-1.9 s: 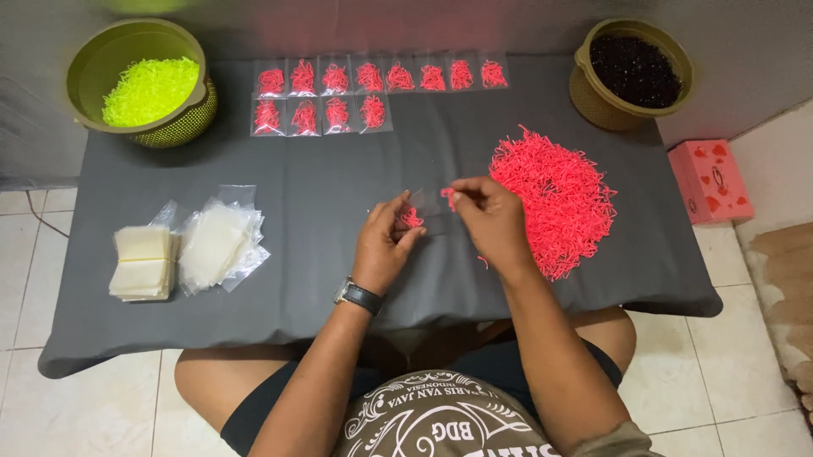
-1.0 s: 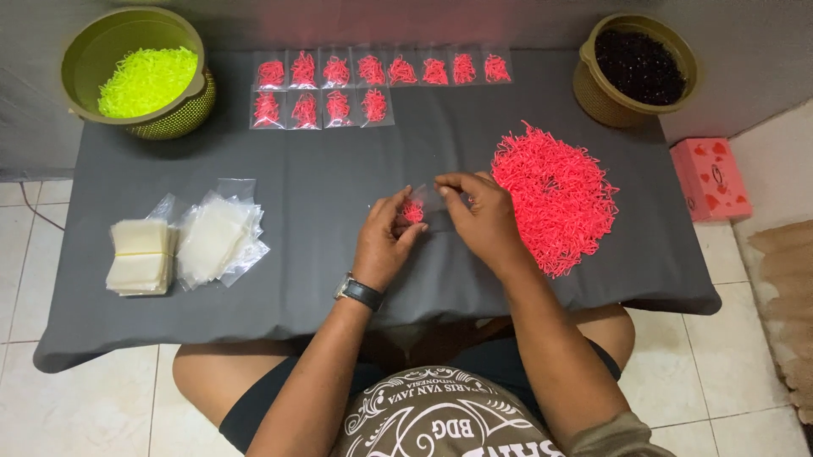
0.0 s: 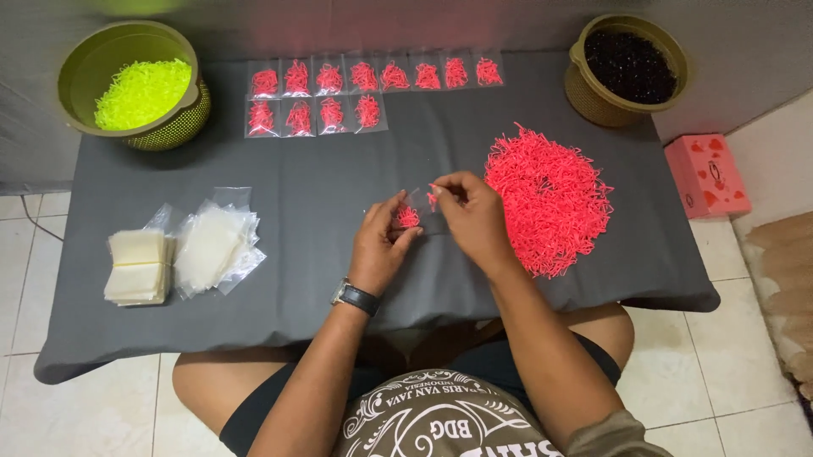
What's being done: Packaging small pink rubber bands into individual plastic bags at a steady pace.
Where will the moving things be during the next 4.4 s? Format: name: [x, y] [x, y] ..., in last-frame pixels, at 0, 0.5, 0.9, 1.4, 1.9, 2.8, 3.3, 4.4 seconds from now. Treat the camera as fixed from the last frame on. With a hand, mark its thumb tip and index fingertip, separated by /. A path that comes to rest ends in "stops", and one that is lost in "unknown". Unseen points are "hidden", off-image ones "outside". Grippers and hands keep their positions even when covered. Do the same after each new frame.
right hand: [436, 192]/[435, 183] [427, 203]/[424, 192] [416, 190]/[412, 190] [417, 188]/[413, 185] [481, 234]/[477, 225] [427, 199]/[421, 188] [426, 198]/[419, 184] [515, 211]/[513, 204]

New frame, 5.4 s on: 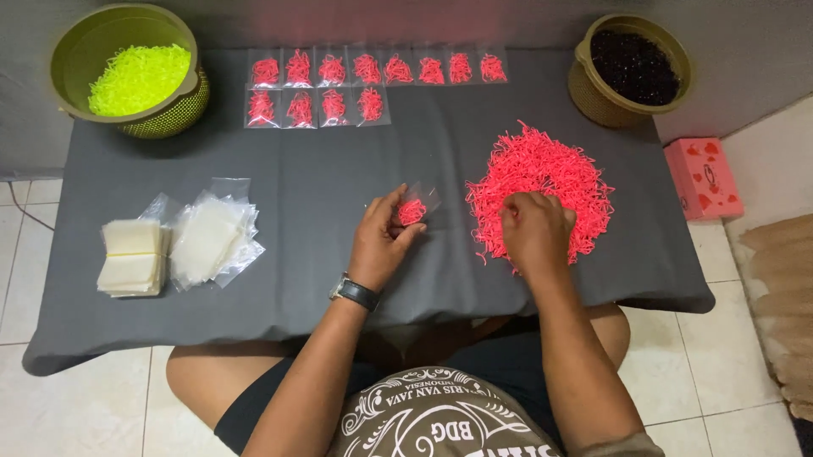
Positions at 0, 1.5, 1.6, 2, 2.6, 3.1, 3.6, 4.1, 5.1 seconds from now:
small clear plastic bag: [414, 208] [414, 210] [415, 209] [413, 208] [413, 208] [407, 208] [390, 198] [393, 198] [401, 205]
left hand: [421, 228]/[403, 187] [422, 229]/[405, 188] [422, 229]/[406, 187] [422, 228]/[404, 187] [421, 227]/[402, 186] [420, 228]/[396, 183] [401, 214]/[375, 178] [404, 215]/[380, 180] [414, 223]/[389, 181]
right hand: [505, 215]/[505, 207] [430, 192]/[423, 186] [431, 193]/[423, 186] [433, 189]/[422, 181] [430, 188]/[422, 178] [429, 203]/[425, 186] [412, 219]/[418, 206] [414, 186]/[417, 177] [414, 203]/[421, 180]

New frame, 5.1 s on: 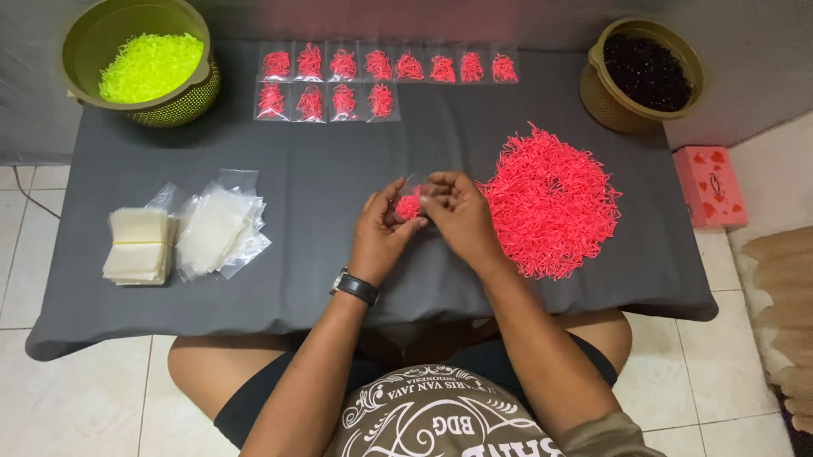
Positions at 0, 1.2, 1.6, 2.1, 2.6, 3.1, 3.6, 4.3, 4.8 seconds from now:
small clear plastic bag: [409, 203] [422, 210] [429, 217] [426, 214] [417, 210] [420, 210] [407, 202] [412, 209] [424, 155]
left hand: [422, 221]/[398, 179] [421, 220]/[417, 201] [430, 231]/[425, 205] [426, 229]/[421, 206] [418, 225]/[412, 199] [419, 227]/[411, 202] [404, 210]/[397, 194] [412, 219]/[405, 199] [401, 212]/[372, 176]
right hand: [422, 202]/[430, 179] [491, 209]/[488, 197] [466, 203]/[466, 192] [455, 208]/[441, 193] [441, 249]/[443, 244] [455, 245]/[456, 239] [460, 247]/[458, 242] [481, 231]/[483, 227] [438, 166]/[440, 158]

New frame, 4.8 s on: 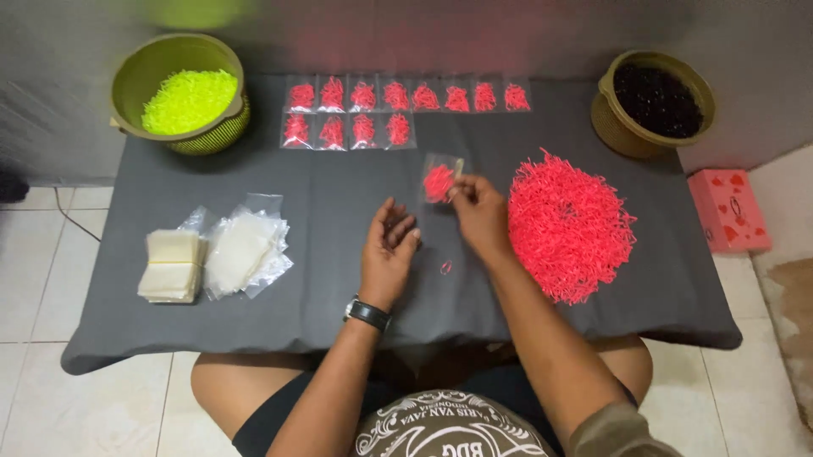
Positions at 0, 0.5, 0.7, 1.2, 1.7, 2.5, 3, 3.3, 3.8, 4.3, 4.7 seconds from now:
small clear plastic bag: [440, 180] [433, 132] stops
small clear plastic bag: hidden hidden hidden hidden hidden hidden hidden [246, 244] [231, 254] [370, 273] [398, 285]
left hand: [417, 235]/[390, 200] [421, 235]/[406, 202] [423, 236]/[410, 204] [422, 236]/[411, 205] [422, 235]/[412, 202] [412, 240]/[403, 209] [268, 251]/[249, 227] [255, 259]/[256, 249] [212, 249]/[216, 238] [357, 268]/[352, 251] [385, 275]/[383, 257]
right hand: [453, 191]/[455, 183] [445, 134]/[454, 117] [435, 149]/[443, 132] [431, 155]/[441, 135] [429, 160]/[439, 137] [516, 238]/[524, 214] [538, 235]/[556, 208] [538, 238]/[537, 225] [556, 244]/[556, 231] [492, 266]/[505, 237] [548, 209]/[566, 191]

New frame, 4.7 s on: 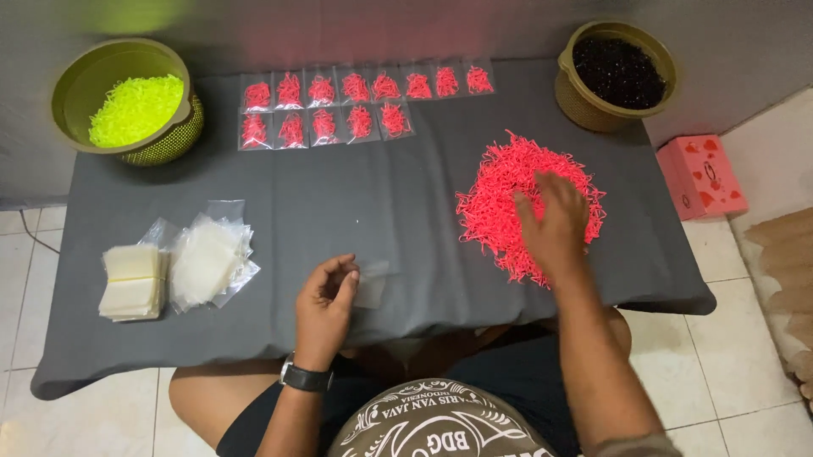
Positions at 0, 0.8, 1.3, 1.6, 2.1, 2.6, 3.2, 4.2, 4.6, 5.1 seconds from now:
small clear plastic bag: [367, 284] [369, 282] [367, 283] [369, 284] [368, 284] [372, 289] [405, 285] [411, 269] [410, 274] [418, 231]
pile of pink rubber bands: [531, 207] [526, 216] [522, 216] [519, 218] [523, 220] [518, 222] [523, 218] stops
left hand: [353, 275]/[351, 257] [353, 275]/[352, 261] [353, 276]/[352, 262] [353, 276]/[353, 261] [354, 278]/[354, 263] [355, 284]/[357, 268] [401, 266]/[407, 264] [397, 264]/[400, 250] [408, 264]/[408, 248] [407, 229]/[404, 193]
right hand: [515, 194]/[532, 174] [566, 159]/[566, 147] [546, 170]/[539, 155] [524, 152]/[522, 175] [537, 175]/[530, 164] [561, 201]/[549, 183] [418, 277]/[418, 270] [438, 304]/[442, 276] [420, 267]/[424, 260] [435, 230]/[430, 217]

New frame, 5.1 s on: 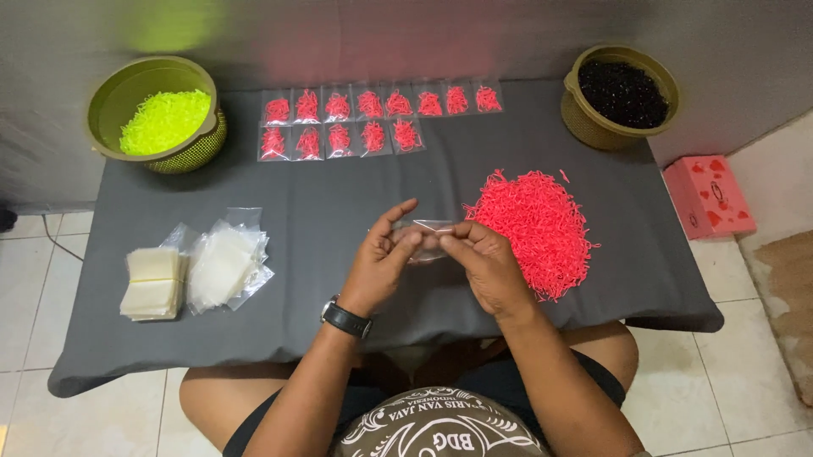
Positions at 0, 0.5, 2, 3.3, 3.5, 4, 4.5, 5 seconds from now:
small clear plastic bag: [426, 239] [426, 247] [408, 229] [410, 225] [411, 228] [409, 226] [409, 225] [415, 221]
left hand: [415, 237]/[413, 203] [426, 259]/[430, 223] [422, 239]/[406, 206] [420, 240]/[404, 206] [421, 241]/[405, 207] [420, 243]/[403, 206] [421, 237]/[403, 202] [426, 233]/[410, 201]
right hand: [442, 238]/[438, 225] [433, 247]/[422, 234] [511, 227]/[510, 219] [513, 217]/[509, 210] [505, 216]/[503, 207] [430, 211]/[430, 192] [494, 222]/[501, 202] [499, 214]/[498, 204]

